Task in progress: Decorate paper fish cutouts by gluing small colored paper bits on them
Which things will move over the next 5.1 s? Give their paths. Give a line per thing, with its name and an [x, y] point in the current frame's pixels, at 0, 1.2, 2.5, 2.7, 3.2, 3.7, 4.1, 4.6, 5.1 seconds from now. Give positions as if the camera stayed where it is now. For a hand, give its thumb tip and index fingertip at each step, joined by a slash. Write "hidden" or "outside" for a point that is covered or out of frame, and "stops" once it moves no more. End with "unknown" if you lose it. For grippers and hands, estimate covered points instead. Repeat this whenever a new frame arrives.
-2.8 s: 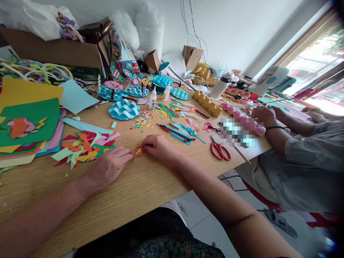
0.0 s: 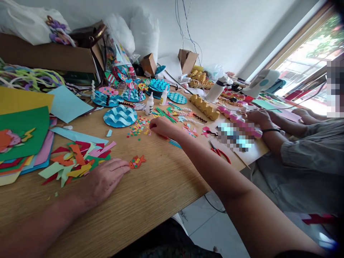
tiny colored paper bit: hidden hidden hidden hidden [135, 133] [138, 144] [132, 155] [137, 153] [136, 158]
left hand: [122, 172]/[131, 168] [120, 171]/[131, 169] [121, 172]/[131, 169] [120, 171]/[131, 169] [121, 171]/[132, 169] [123, 165]/[127, 162] [135, 158]/[135, 162] [135, 158]/[134, 163] [136, 160]/[134, 165]
right hand: [154, 129]/[150, 131] [158, 122]/[155, 123] [144, 130]/[141, 130] [140, 134]/[138, 133] [139, 134]/[138, 134] [138, 144]/[141, 145] [131, 155]/[134, 157] [138, 154]/[137, 156] [140, 158]/[137, 161]

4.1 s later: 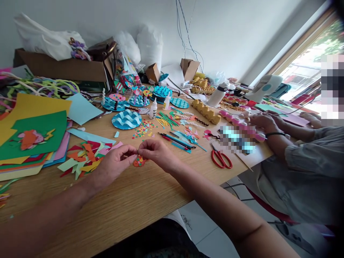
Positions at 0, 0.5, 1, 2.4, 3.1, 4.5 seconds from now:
tiny colored paper bit: [138, 152] [142, 151] [141, 156] [140, 159] stops
left hand: [140, 154]/[140, 158] [140, 155]/[139, 160] [141, 157]/[139, 162] [130, 163]/[138, 166] stops
right hand: [137, 152]/[140, 154] [143, 152]/[142, 154] [145, 156]/[141, 159] [144, 160]/[144, 162] [145, 161]/[145, 161] [146, 161]/[142, 166]

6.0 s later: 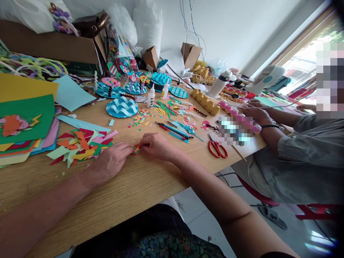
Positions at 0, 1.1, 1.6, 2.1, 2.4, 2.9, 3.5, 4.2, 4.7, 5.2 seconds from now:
right hand: [142, 148]/[138, 151] [147, 148]/[143, 151] [147, 148]/[143, 151] [144, 146]/[140, 150] [140, 151]/[137, 155] [154, 124]/[150, 126] [147, 120]/[144, 122] [141, 122]/[138, 123] [140, 120]/[137, 122] [137, 121]/[136, 122]

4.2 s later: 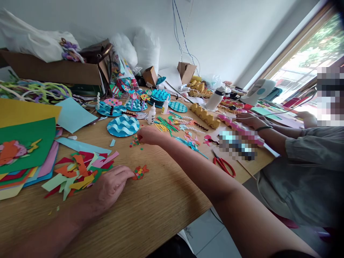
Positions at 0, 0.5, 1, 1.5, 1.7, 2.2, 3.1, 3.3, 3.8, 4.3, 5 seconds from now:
tiny green paper bit: hidden hidden hidden hidden [138, 137] [136, 141] [137, 147] [137, 150] [139, 162] [137, 170] [137, 171]
left hand: [124, 176]/[135, 178] [125, 177]/[136, 178] [125, 177]/[136, 179] [124, 177]/[136, 178] [124, 176]/[136, 178] [133, 149]/[132, 148] [138, 148]/[136, 152] [140, 152]/[139, 154] [131, 172]/[133, 174] [127, 175]/[135, 174] [126, 176]/[135, 175]
right hand: [143, 141]/[140, 142] [142, 139]/[138, 140] [138, 140]/[138, 140] [138, 140]/[138, 140] [140, 139]/[139, 140] [136, 142]/[138, 142] [138, 147]/[140, 148] [138, 150]/[140, 151] [141, 161]/[140, 164] [142, 167]/[140, 171] [141, 168]/[139, 169]

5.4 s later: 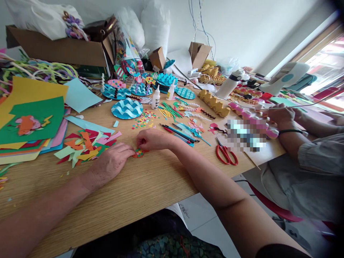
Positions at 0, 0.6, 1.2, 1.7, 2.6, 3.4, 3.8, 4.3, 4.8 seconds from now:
right hand: [143, 147]/[141, 149] [142, 147]/[139, 151] [141, 148]/[140, 151] [142, 149]/[139, 152] [162, 125]/[160, 124] [153, 126]/[149, 127] [147, 120]/[145, 121] [140, 120]/[138, 120] [144, 118]/[144, 119]

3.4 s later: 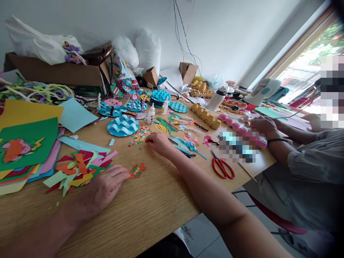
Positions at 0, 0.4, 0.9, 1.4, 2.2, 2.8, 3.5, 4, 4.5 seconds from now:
tiny green paper bit: hidden hidden hidden hidden hidden hidden [140, 138] [139, 147] [140, 144]
left hand: [119, 177]/[131, 176] [119, 177]/[132, 178] [121, 178]/[133, 179] [120, 179]/[133, 180] [119, 178]/[132, 179] [119, 177]/[132, 179] [124, 170]/[128, 168] [142, 149]/[140, 147] [144, 141]/[140, 143]
right hand: [150, 142]/[145, 144] [143, 136]/[141, 138] [136, 136]/[134, 136] [140, 134]/[140, 135] [142, 133]/[140, 134] [143, 135]/[143, 137] [139, 139]/[142, 140] [138, 144]/[142, 149] [141, 146]/[142, 147]

